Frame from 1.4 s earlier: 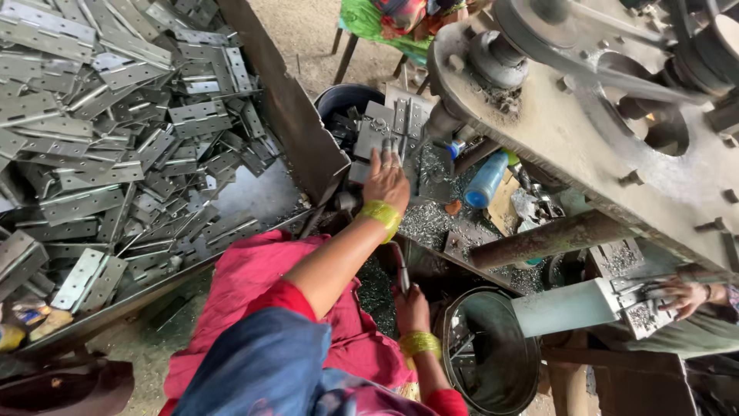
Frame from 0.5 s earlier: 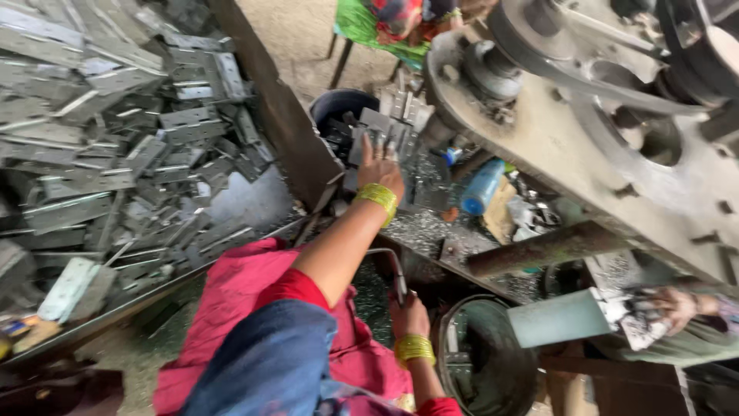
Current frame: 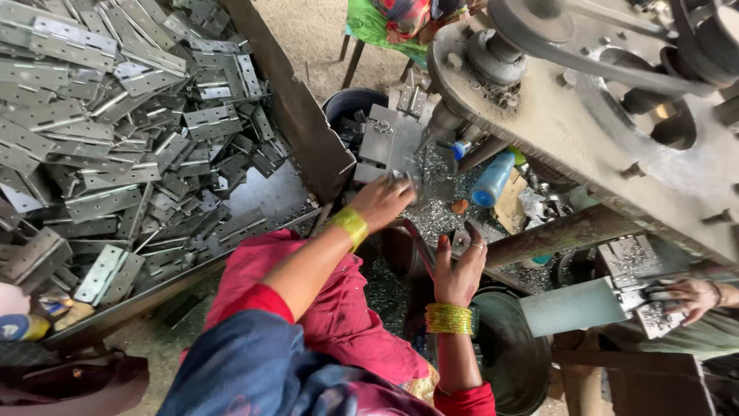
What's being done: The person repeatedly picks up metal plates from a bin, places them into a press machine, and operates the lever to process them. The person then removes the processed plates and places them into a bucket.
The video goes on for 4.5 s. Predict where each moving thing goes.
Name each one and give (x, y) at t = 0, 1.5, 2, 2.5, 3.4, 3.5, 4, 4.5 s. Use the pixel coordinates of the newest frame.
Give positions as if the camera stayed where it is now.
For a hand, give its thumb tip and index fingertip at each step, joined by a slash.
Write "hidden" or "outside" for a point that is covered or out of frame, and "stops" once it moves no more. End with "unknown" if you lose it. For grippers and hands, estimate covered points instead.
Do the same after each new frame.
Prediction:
bent metal press lever: (425, 248) (413, 256) (417, 253) (423, 252) (419, 214) (426, 215) (424, 215) (417, 239)
small steel hinge plate: (403, 181) (398, 148) (406, 139) (399, 129) hidden hidden hidden hidden
long steel hinge plate: hidden hidden hidden hidden (251, 197) (281, 200) (405, 141) (406, 135)
left hand: (406, 202)/(414, 196) (402, 178)/(399, 172) (403, 172)/(401, 169) (398, 169)/(397, 161) (262, 212)/(264, 208) (283, 207)/(280, 198) (396, 164)/(391, 154) (405, 189)/(398, 194)
right hand: (440, 239)/(467, 227) (411, 285)/(420, 284) (414, 283)/(421, 282) (419, 275)/(434, 271) (438, 228)/(446, 221) (388, 231)/(393, 222) (435, 216)/(457, 178) (419, 262)/(433, 257)

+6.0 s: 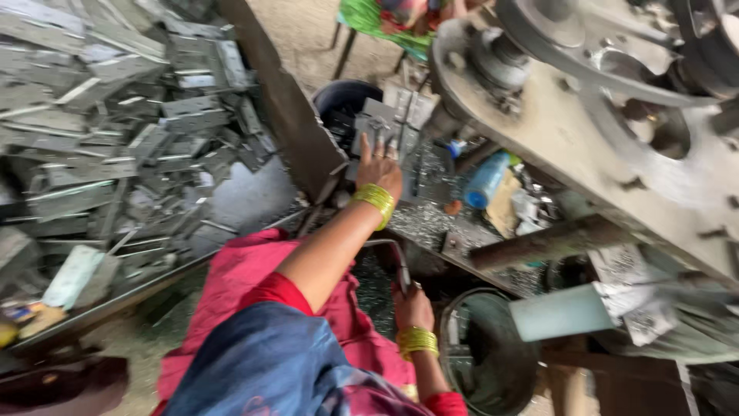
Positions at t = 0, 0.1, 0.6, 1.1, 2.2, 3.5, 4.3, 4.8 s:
bent metal press lever: (400, 257) (402, 255) (406, 255) (420, 250) (398, 259) (410, 251) (430, 238) (416, 233)
small steel hinge plate: hidden hidden hidden (416, 157) (394, 140) (398, 127) hidden hidden
long steel hinge plate: hidden hidden hidden hidden hidden hidden (190, 98) (226, 188)
left hand: (397, 169)/(394, 163) (394, 171)/(398, 157) (397, 160)/(403, 137) (419, 174)/(411, 175) (397, 185)/(393, 183) (410, 160)/(403, 148) (212, 107)/(204, 87) (248, 198)/(248, 199)
right hand: (397, 282)/(410, 286) (396, 283)/(405, 287) (404, 282)/(418, 281) (444, 228)/(467, 220) (398, 279)/(408, 287) (408, 272)/(420, 277) (460, 243)/(465, 241) (436, 244)/(447, 240)

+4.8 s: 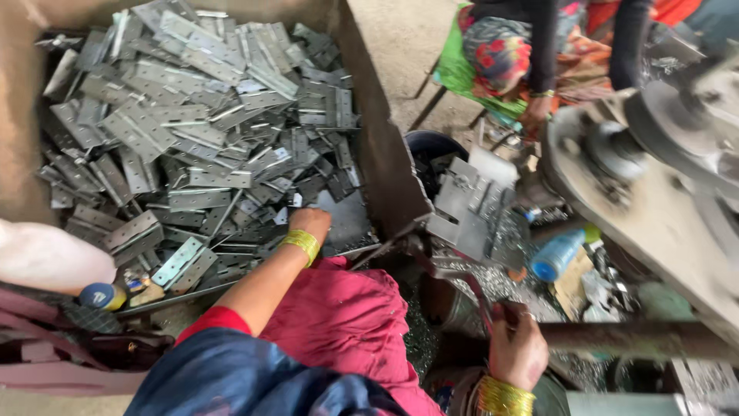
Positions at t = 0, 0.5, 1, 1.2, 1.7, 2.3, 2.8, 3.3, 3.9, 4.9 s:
bent metal press lever: (476, 291) (465, 298) (466, 290) (464, 287) (442, 312) (441, 312) (451, 307) (448, 306) (440, 309) (465, 300)
long steel hinge plate: (303, 208) (473, 193) (474, 193) (477, 191) (480, 188) (480, 189) (482, 181) (484, 173) (488, 171) (485, 157)
left hand: (319, 220)/(318, 222) (459, 219)/(462, 205) (454, 246)/(445, 237) (458, 245)/(444, 242) (458, 245)/(447, 236) (458, 243)/(450, 235) (462, 227)/(455, 221) (455, 228)/(451, 217) (460, 224)/(459, 211) (456, 235)/(465, 230)
right hand: (497, 308)/(508, 307) (479, 311)/(484, 311) (474, 300)/(481, 299) (468, 300)/(479, 296) (440, 331)/(451, 335) (435, 337)/(446, 343) (440, 330)/(454, 335) (436, 334)/(446, 341) (430, 333)/(442, 337) (481, 303)/(495, 297)

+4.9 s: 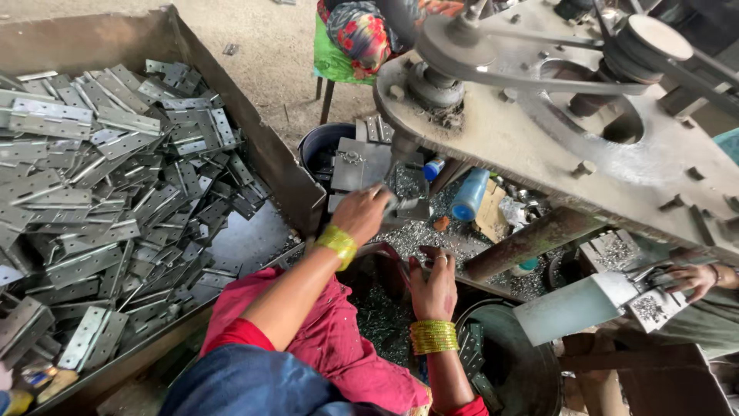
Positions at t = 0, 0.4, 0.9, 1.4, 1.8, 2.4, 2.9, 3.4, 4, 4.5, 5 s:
bent metal press lever: (400, 263) (402, 266) (399, 264) (397, 285) (407, 270) (400, 279) (399, 281) (401, 281) (408, 281) (422, 246) (427, 248)
small steel hinge plate: (395, 202) (380, 186) (380, 196) (373, 180) (375, 176) (373, 169) (371, 169) (376, 160) (366, 151) hidden hidden
left hand: (377, 209)/(384, 202) (386, 210)/(382, 198) (383, 213)/(375, 205) (385, 203)/(373, 186) (385, 204)/(377, 196) (380, 194)/(378, 178) (378, 203)/(378, 191) (388, 186)/(383, 177) (392, 179)/(386, 167) (203, 208)/(202, 192) (166, 153)/(167, 153)
right hand: (413, 260)/(425, 251) (416, 265)/(426, 258) (405, 268)/(414, 262) (395, 305)/(410, 304) (405, 295)/(421, 296) (400, 303)/(411, 303) (396, 307)/(409, 312) (398, 306)/(412, 309) (405, 305)/(418, 309) (448, 265)/(452, 261) (457, 256)/(461, 257)

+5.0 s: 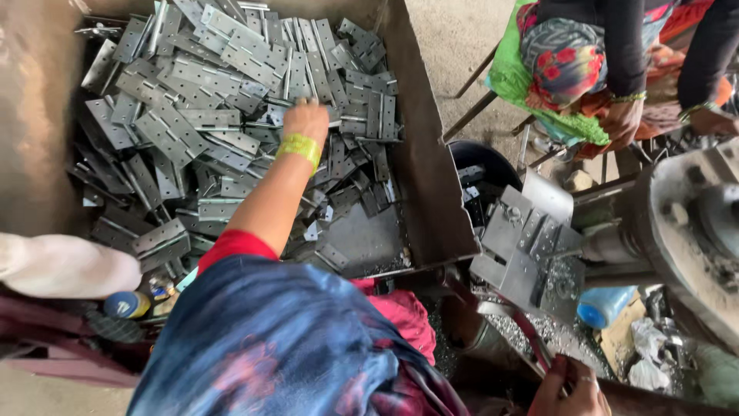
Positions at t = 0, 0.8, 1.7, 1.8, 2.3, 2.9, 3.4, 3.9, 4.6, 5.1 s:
bent metal press lever: (529, 330) (504, 328) (472, 334) (476, 336) (480, 341) (476, 335) (472, 338) (470, 337) (513, 340) (508, 337)
long steel hinge plate: (305, 111) (514, 227) (518, 213) (521, 214) (523, 215) (529, 202) (536, 189) hidden hidden hidden
small steel hinge plate: hidden hidden hidden hidden hidden hidden hidden hidden (543, 260) (500, 257)
left hand: (318, 114)/(318, 113) (475, 241)/(489, 224) (489, 266)/(485, 261) (492, 271)/(484, 268) (500, 274)/(489, 264) (504, 251)/(504, 242) (510, 242)/(508, 226) (507, 246)/(510, 229) (528, 276)/(548, 265) (476, 289)/(474, 281)
right hand: (563, 361)/(566, 364) (502, 363)/(515, 358) (456, 366)/(466, 372) (469, 363)/(482, 367) (470, 361)/(484, 368) (474, 362)/(478, 370) (465, 371)/(475, 376) (461, 365)/(470, 373) (545, 343)/(554, 345) (528, 343)/(534, 343)

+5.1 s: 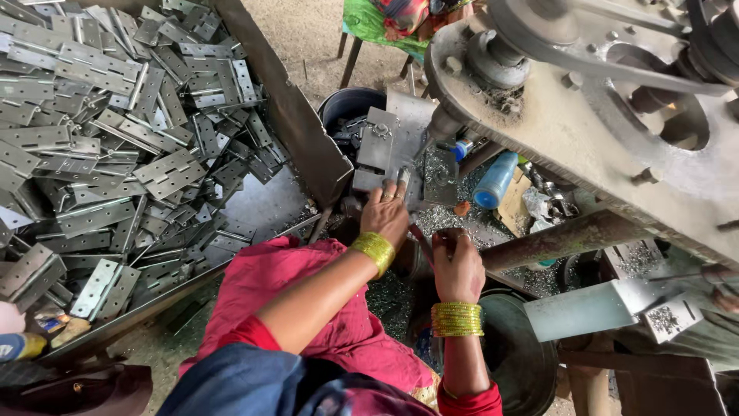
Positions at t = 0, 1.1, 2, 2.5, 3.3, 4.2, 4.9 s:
bent metal press lever: (421, 240) (417, 257) (417, 258) (429, 239) (420, 243) (423, 249) (413, 258)
small steel hinge plate: (403, 180) (402, 139) (399, 139) hidden hidden hidden hidden
long steel hinge plate: hidden hidden hidden (175, 155) (407, 141) (408, 130) (410, 122)
left hand: (392, 216)/(390, 210) (400, 181)/(400, 177) (409, 162)/(407, 160) (204, 167)/(191, 155) (404, 176)/(405, 162) (408, 186)/(402, 177) (403, 180)/(401, 170)
right hand: (436, 238)/(444, 237) (419, 280)/(430, 280) (412, 288)/(425, 291) (464, 244)/(471, 243) (441, 248)/(447, 248) (423, 276)/(436, 277) (406, 287)/(420, 292)

